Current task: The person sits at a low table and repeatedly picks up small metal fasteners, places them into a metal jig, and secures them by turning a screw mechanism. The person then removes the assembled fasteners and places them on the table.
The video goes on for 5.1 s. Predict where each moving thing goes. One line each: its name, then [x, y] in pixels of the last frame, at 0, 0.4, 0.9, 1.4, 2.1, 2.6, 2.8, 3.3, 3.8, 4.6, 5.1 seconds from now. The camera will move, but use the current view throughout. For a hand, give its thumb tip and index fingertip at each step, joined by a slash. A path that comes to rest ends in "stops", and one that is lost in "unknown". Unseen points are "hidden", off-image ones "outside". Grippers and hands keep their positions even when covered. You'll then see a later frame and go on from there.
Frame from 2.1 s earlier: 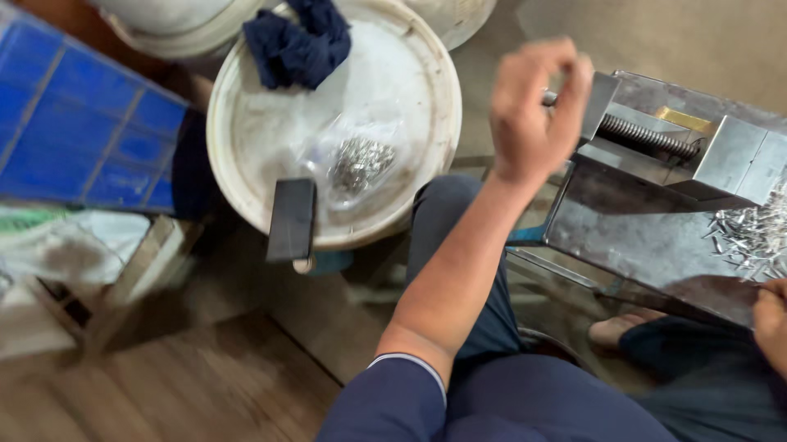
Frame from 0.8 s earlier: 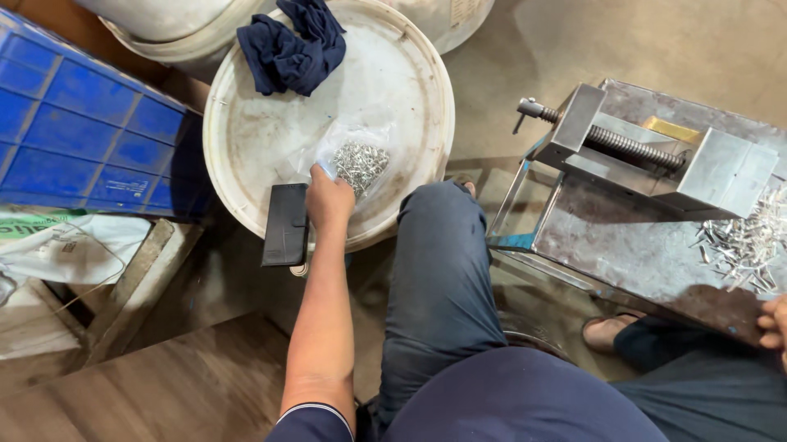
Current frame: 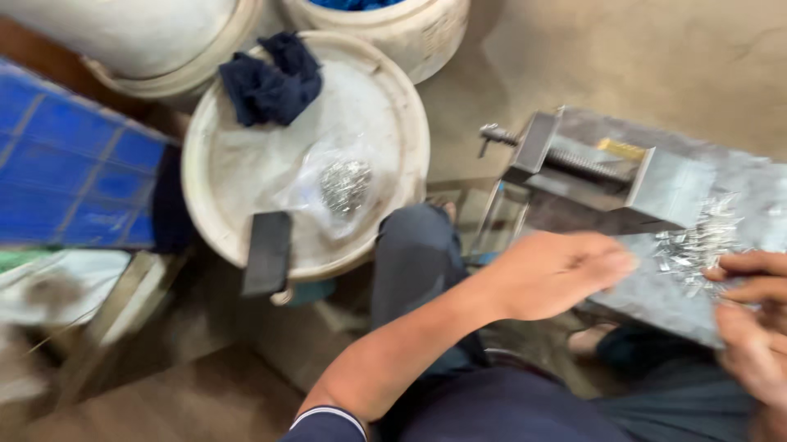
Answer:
steel screw vise: [603, 174] [603, 174] [603, 174] [568, 184] [560, 187] [555, 185] [552, 179] [562, 173] [590, 174] stops
small bent metal pin: hidden hidden [685, 277] [685, 185] [680, 187] stops
small bent metal pin: hidden hidden hidden hidden hidden hidden hidden hidden [690, 296] [666, 286] [671, 262]
left hand: [601, 265]/[599, 261] [673, 273]/[654, 307] [674, 273]/[647, 301] [458, 100]/[455, 100] [497, 113]/[487, 125] [487, 99]/[474, 119] [484, 92]/[471, 115] [471, 89]/[457, 106] [542, 255]/[531, 253] [647, 288]/[643, 282] [636, 282]/[639, 265]
right hand: [730, 306]/[734, 302] [678, 274]/[681, 267] [672, 286]/[677, 284] [689, 191]/[695, 185] [679, 199]/[685, 191] [684, 206]/[680, 187] [684, 207]/[684, 190] [694, 303]/[696, 293] [683, 297]/[687, 290] [664, 290]/[673, 283] [675, 263]/[682, 256]

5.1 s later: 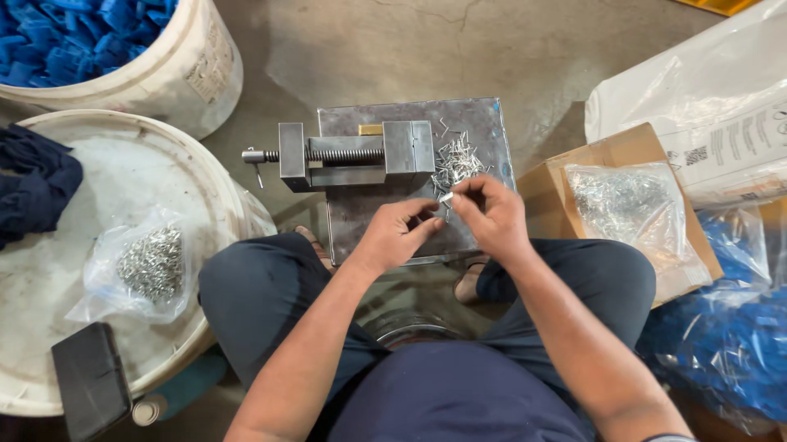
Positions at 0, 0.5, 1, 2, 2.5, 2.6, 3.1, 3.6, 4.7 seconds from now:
small bent metal pin: [445, 198] [416, 135] [416, 141] [416, 141] [416, 141] [416, 141] [416, 141] [416, 141] hidden
small bent metal pin: hidden hidden hidden hidden hidden hidden [454, 215] [451, 216] [425, 146]
left hand: [438, 223]/[437, 209] [427, 223]/[425, 209] [422, 224]/[420, 211] [417, 226]/[413, 213] [421, 230]/[418, 216] [422, 231]/[419, 218] [422, 232]/[418, 219] [444, 225]/[441, 207] [432, 223]/[433, 214]
right hand: [453, 196]/[456, 189] [432, 139]/[431, 132] [456, 154]/[452, 143] [451, 230]/[453, 222] [457, 277]/[460, 273] [466, 300]/[464, 293] [455, 215]/[455, 208] [462, 215]/[460, 221] [428, 143]/[431, 137]

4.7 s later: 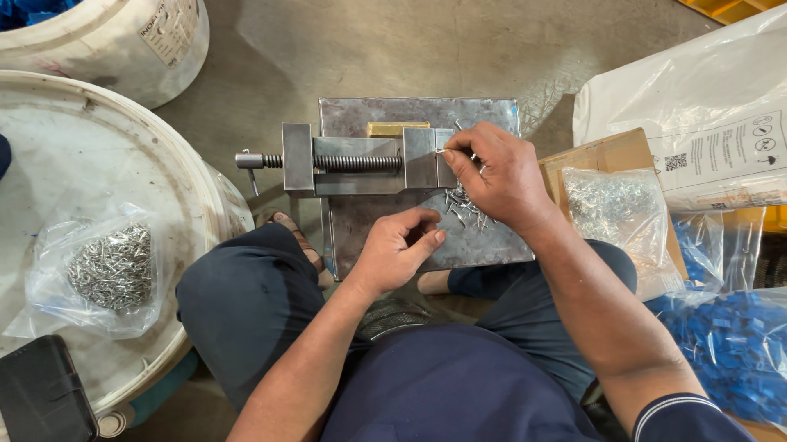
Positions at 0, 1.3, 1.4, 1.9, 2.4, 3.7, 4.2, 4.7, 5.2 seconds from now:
steel screw vise: [366, 161] [366, 161] [366, 161] [366, 161] [358, 170] [355, 180] stops
small bent metal pin: [440, 151] [424, 152] [424, 152] hidden hidden hidden hidden hidden hidden
small bent metal pin: hidden hidden hidden hidden hidden hidden [458, 230] [456, 231] [438, 242]
left hand: [442, 236]/[440, 224] [429, 235]/[424, 228] [428, 236]/[423, 229] [439, 203]/[440, 118] [420, 214]/[425, 139] [427, 245]/[418, 222] [425, 248]/[420, 234] [423, 246]/[419, 230] [434, 255]/[431, 233]
right hand: [449, 153]/[453, 146] [431, 240]/[438, 192] [435, 255]/[438, 202] [446, 227]/[464, 184] [453, 232]/[470, 198] [455, 168]/[457, 168] [474, 236]/[473, 224] [461, 237]/[462, 231] [450, 243]/[445, 245]

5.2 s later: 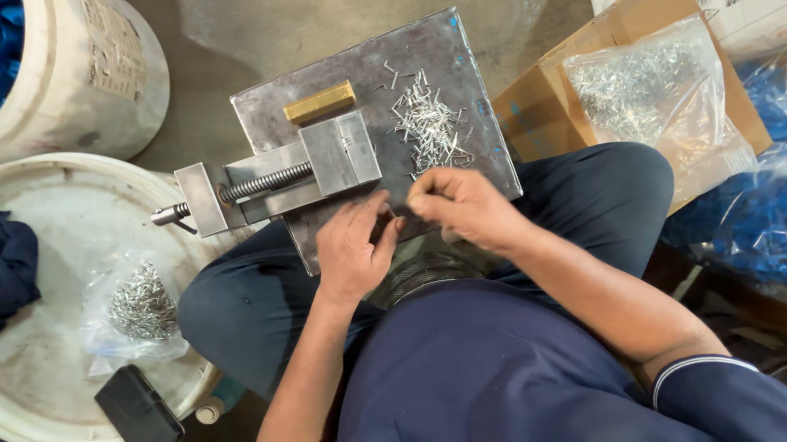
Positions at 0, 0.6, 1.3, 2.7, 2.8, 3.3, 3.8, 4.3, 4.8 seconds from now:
small bent metal pin: [407, 203] [394, 188] [351, 126] hidden hidden hidden hidden hidden hidden
small bent metal pin: hidden hidden hidden hidden [399, 197] [396, 202] [353, 119] [350, 124] hidden
left hand: [400, 220]/[389, 198] [400, 220]/[398, 206] [400, 211]/[392, 184] [391, 212]/[382, 189] [393, 211]/[382, 185] [399, 211]/[400, 211] [401, 211]/[394, 187] [399, 209]/[394, 186] [395, 211]/[389, 192]
right hand: [417, 201]/[416, 204] [399, 189]/[400, 180] [361, 124]/[357, 114] [408, 193]/[408, 184] [408, 200]/[410, 195] [403, 200]/[403, 190] [363, 116]/[364, 110] [374, 122]/[368, 110] [440, 178]/[438, 166]

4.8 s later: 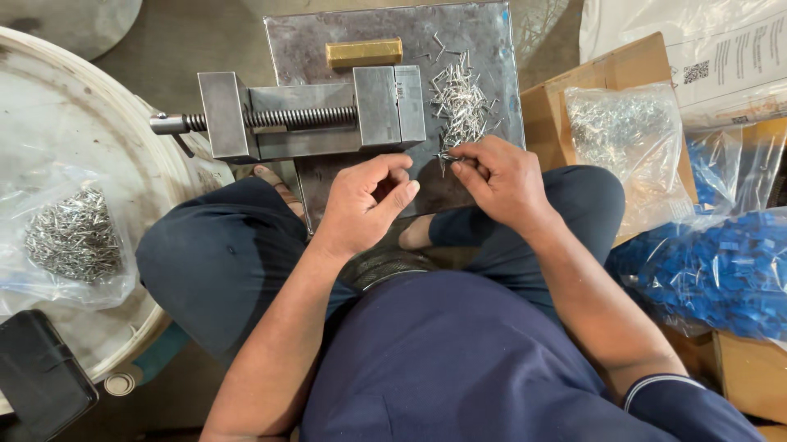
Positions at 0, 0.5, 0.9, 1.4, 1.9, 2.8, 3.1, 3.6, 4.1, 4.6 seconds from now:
small bent metal pin: [445, 157] [441, 161] [426, 176] [403, 79] [403, 81] hidden hidden hidden hidden hidden
small bent metal pin: hidden hidden hidden hidden hidden [441, 154] [442, 157] [423, 168] [407, 96] [402, 85]
left hand: [414, 186]/[410, 167] [432, 197]/[420, 177] [423, 187]/[416, 185] [423, 187]/[418, 164] [425, 186]/[420, 164] [418, 189]/[414, 167] [423, 189]/[417, 167] [421, 180]/[421, 170] [422, 183]/[417, 159] [427, 186]/[420, 162]
right hand: [456, 166]/[456, 154] [448, 164]/[451, 159] [435, 180]/[436, 175] [418, 83]/[422, 74] [430, 90]/[424, 75] [445, 160]/[441, 147] [446, 154]/[447, 144] [430, 170]/[430, 164] [419, 96]/[422, 88] [412, 89]/[416, 83]

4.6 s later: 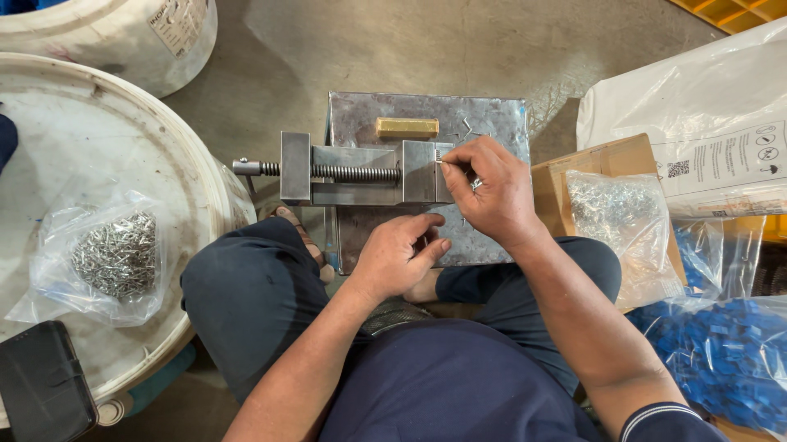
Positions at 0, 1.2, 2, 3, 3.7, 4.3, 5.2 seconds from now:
small bent metal pin: hidden [477, 228] [452, 237] [442, 230] [443, 154] [438, 155] hidden
right hand: [446, 165]/[450, 161] [485, 230]/[485, 221] [459, 243]/[460, 237] [450, 228]/[453, 223] [450, 156]/[452, 149] [480, 173]/[477, 162] [517, 228]/[519, 221]

